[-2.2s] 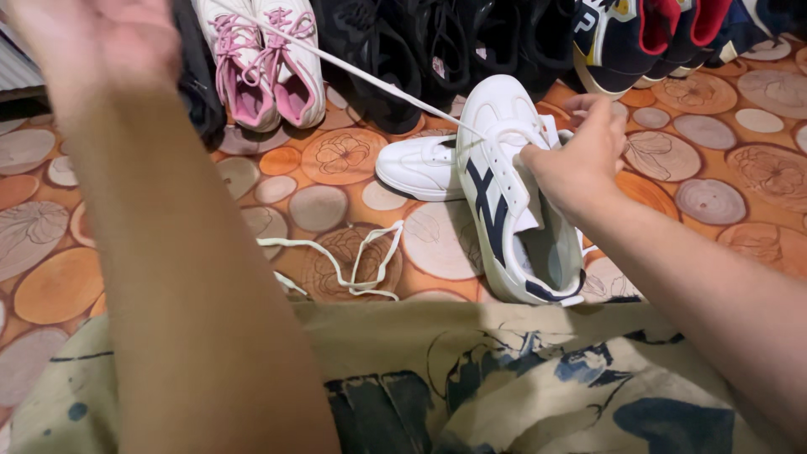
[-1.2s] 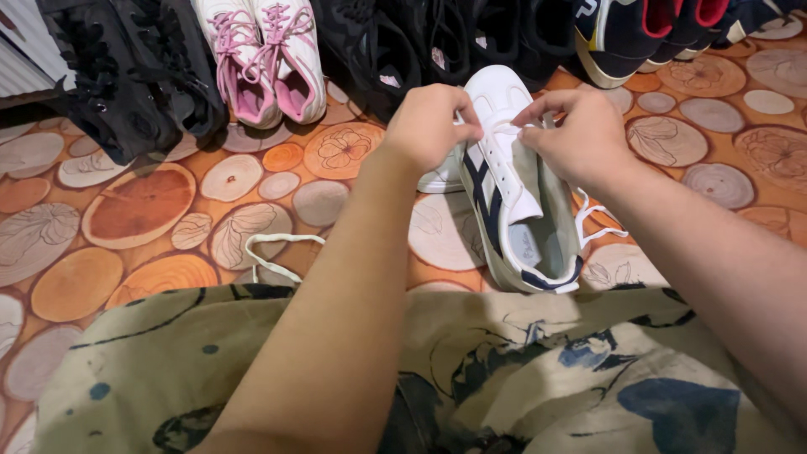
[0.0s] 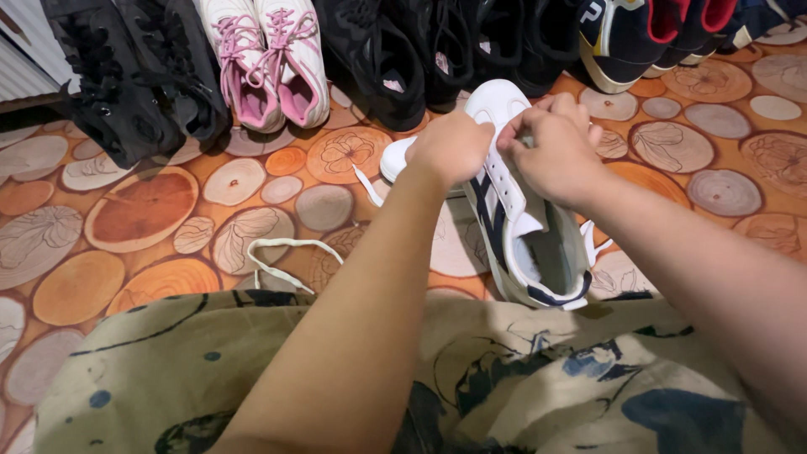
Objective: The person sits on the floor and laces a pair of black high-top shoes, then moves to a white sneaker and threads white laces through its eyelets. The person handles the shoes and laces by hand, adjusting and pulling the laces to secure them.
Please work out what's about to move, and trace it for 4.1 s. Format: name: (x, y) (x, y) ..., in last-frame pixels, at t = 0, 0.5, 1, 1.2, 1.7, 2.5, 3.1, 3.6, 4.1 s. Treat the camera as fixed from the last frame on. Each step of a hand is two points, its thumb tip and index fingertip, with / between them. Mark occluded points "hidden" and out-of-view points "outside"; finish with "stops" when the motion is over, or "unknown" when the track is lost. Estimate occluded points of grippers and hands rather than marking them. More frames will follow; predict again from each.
white sneaker with navy stripes: (521, 202) (511, 197) (513, 189) (515, 187) (534, 203) (557, 206) (544, 184) (594, 226) (594, 226)
white shoelace: (497, 136) (495, 133) (501, 128) (501, 127) (515, 128) (490, 122) (508, 111) (585, 127) (745, 225)
left hand: (483, 129)/(470, 137) (476, 130)/(465, 147) (468, 127)/(448, 142) (464, 119)/(438, 133) (477, 108)/(500, 118) (433, 88)/(405, 114) (487, 175)/(474, 191) (511, 161)/(521, 181) (685, 233)/(698, 252)
right hand: (504, 150)/(506, 144) (514, 144)/(538, 141) (549, 120)/(542, 140) (549, 115)/(543, 137) (520, 174)/(551, 155) (589, 143)/(601, 142) (564, 147)/(579, 169) (646, 161)/(625, 182) unknown

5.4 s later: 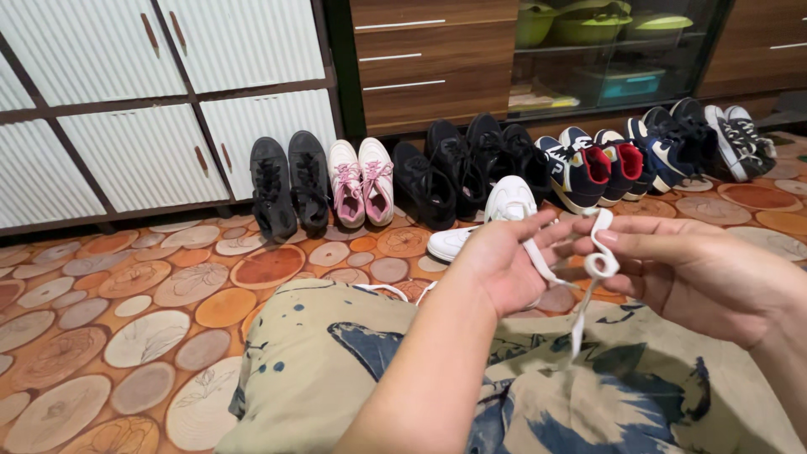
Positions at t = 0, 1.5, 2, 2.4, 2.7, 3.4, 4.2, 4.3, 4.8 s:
white sneaker with navy stripes: (511, 206) (508, 229) (505, 227) (502, 231) (498, 229) (495, 211) (486, 201) (485, 199) (512, 205)
white shoelace: (598, 240) (515, 205) (514, 208) (511, 214) (509, 214) (497, 204) (493, 202) (491, 201) (520, 203)
left hand: (548, 211)/(582, 217) (489, 212)/(489, 203) (490, 218)/(489, 213) (491, 209)/(498, 221) (492, 210)/(494, 222) (481, 198)/(490, 205) (473, 190)/(477, 202) (476, 190)/(477, 202) (466, 251)/(460, 267)
right hand: (611, 229)/(583, 232) (525, 206)/(530, 205) (527, 202)/(530, 207) (523, 209)/(528, 211) (521, 208)/(524, 211) (535, 217)/(539, 213) (527, 210)/(542, 216) (525, 208)/(537, 220) (582, 240)/(581, 251)

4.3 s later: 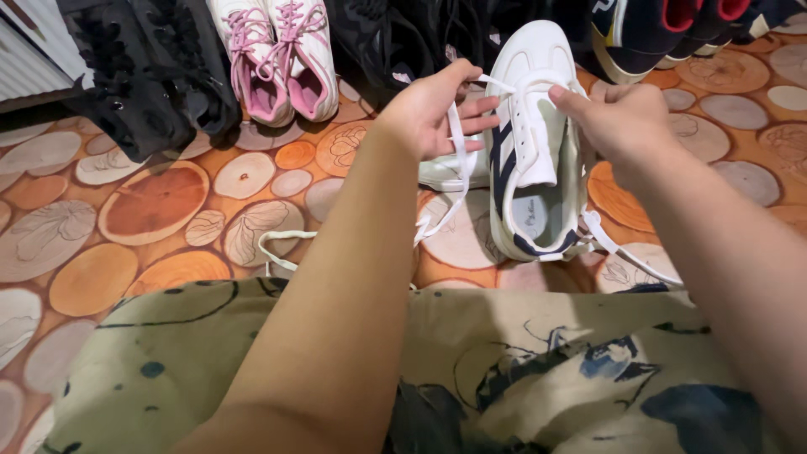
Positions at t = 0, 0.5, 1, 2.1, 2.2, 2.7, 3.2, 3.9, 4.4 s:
white sneaker with navy stripes: (533, 143) (777, 312) stops
white shoelace: (502, 86) (559, 96) (654, 233) outside outside (748, 367) outside outside (704, 93)
left hand: (476, 66)/(477, 88) (460, 188)/(448, 212) (650, 215)/(668, 201) outside outside (660, 133)/(729, 122) outside (455, 72)/(549, 105) (444, 141)/(411, 143)
right hand: (560, 99)/(577, 119) (658, 162)/(649, 178) (754, 216)/(680, 237) unknown

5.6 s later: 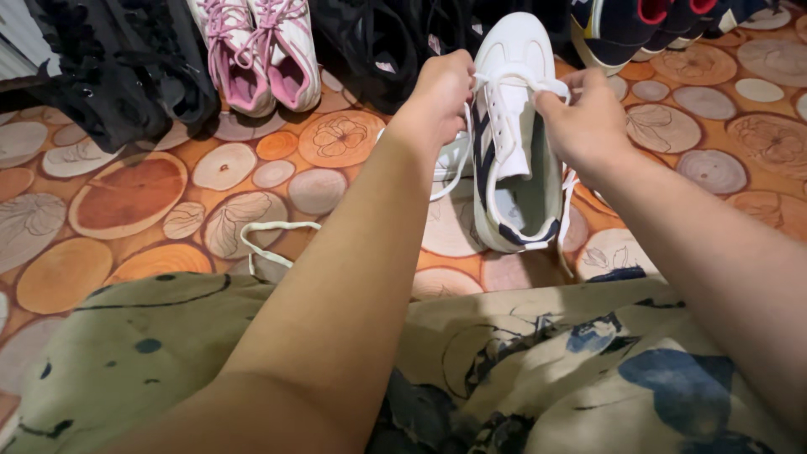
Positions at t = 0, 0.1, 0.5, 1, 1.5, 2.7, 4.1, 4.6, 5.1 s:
white sneaker with navy stripes: (518, 132) (519, 133) (513, 140) (506, 143) (541, 148) stops
white shoelace: (504, 79) (497, 78) (474, 79) (463, 75) (548, 105) (796, 342) outside outside outside
left hand: (472, 65)/(472, 78) (464, 64)/(462, 78) (444, 69)/(453, 83) (422, 57)/(418, 81) (453, 131)/(451, 153) (725, 253)/(725, 254) (725, 363)/outside outside outside
right hand: (539, 95)/(568, 83) (541, 95)/(567, 84) (546, 94)/(566, 84) (542, 92)/(550, 113) (572, 165)/(587, 170) unknown

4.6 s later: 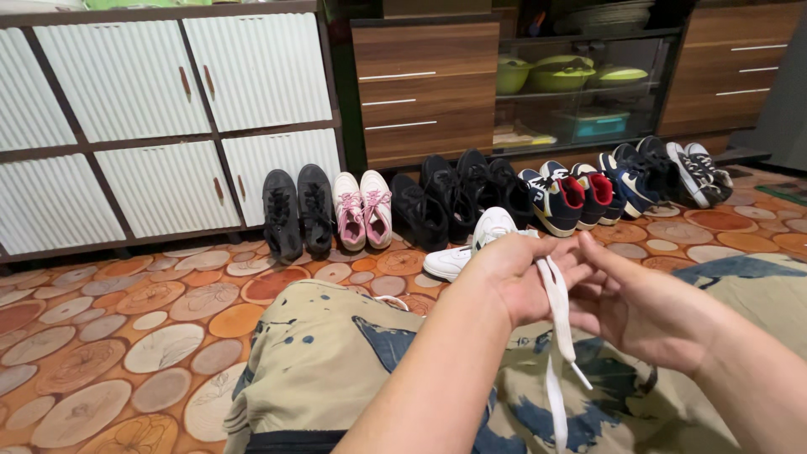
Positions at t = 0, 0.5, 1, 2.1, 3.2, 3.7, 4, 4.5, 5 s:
white sneaker with navy stripes: (494, 228) (494, 228) (494, 228) (496, 244) (465, 200) (485, 238) stops
white shoelace: (556, 296) (552, 266) (563, 251) (502, 239) (480, 241) (463, 300) (527, 232) (562, 257) (598, 228)
left hand: (553, 237)/(579, 239) (545, 237)/(575, 250) (509, 211)/(524, 216) (489, 241)/(475, 251) (451, 237)/(447, 246) (477, 288)/(467, 301) (473, 219)/(484, 231) (525, 226)/(539, 231) (563, 232)/(558, 212)
right hand: (589, 234)/(565, 261) (569, 220)/(553, 235) (559, 202)/(542, 211) (514, 241)/(529, 230) (516, 245)/(523, 248) (525, 307)/(537, 314) (555, 236)/(546, 250) (579, 218)/(564, 239) (619, 214)/(598, 210)

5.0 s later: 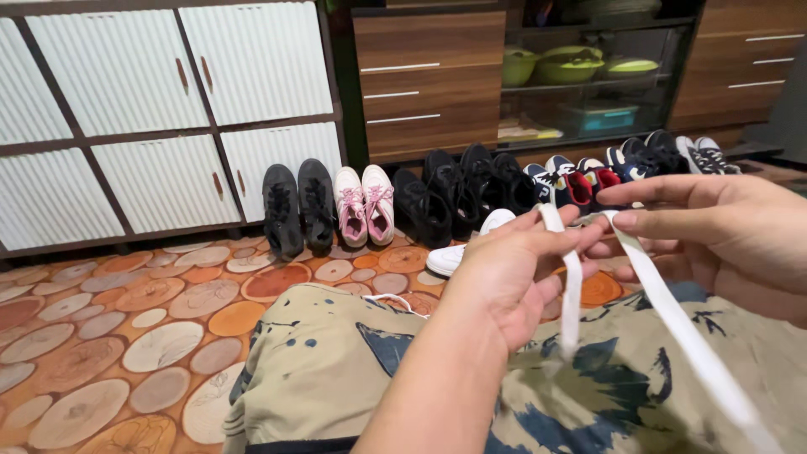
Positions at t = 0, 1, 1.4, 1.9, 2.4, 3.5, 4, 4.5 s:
white sneaker with navy stripes: (498, 222) (498, 222) (498, 222) (498, 222) (498, 222) (498, 222) (478, 210) (470, 207)
white shoelace: (612, 227) (612, 255) (618, 256) (583, 254) (575, 229) (560, 257) (514, 246) (506, 256)
left hand: (577, 231)/(572, 211) (594, 239)/(629, 258) (599, 241)/(642, 263) (586, 238)/(600, 257) (506, 199)/(521, 211) (463, 247)/(455, 250) (508, 256)/(482, 257) (489, 260)/(489, 265)
right hand: (633, 214)/(612, 209) (617, 221)/(598, 197) (627, 214)/(606, 206) (609, 256)/(595, 233) (621, 232)/(611, 234) (552, 222)/(547, 220) (520, 247)/(519, 253) (513, 255)/(511, 260)

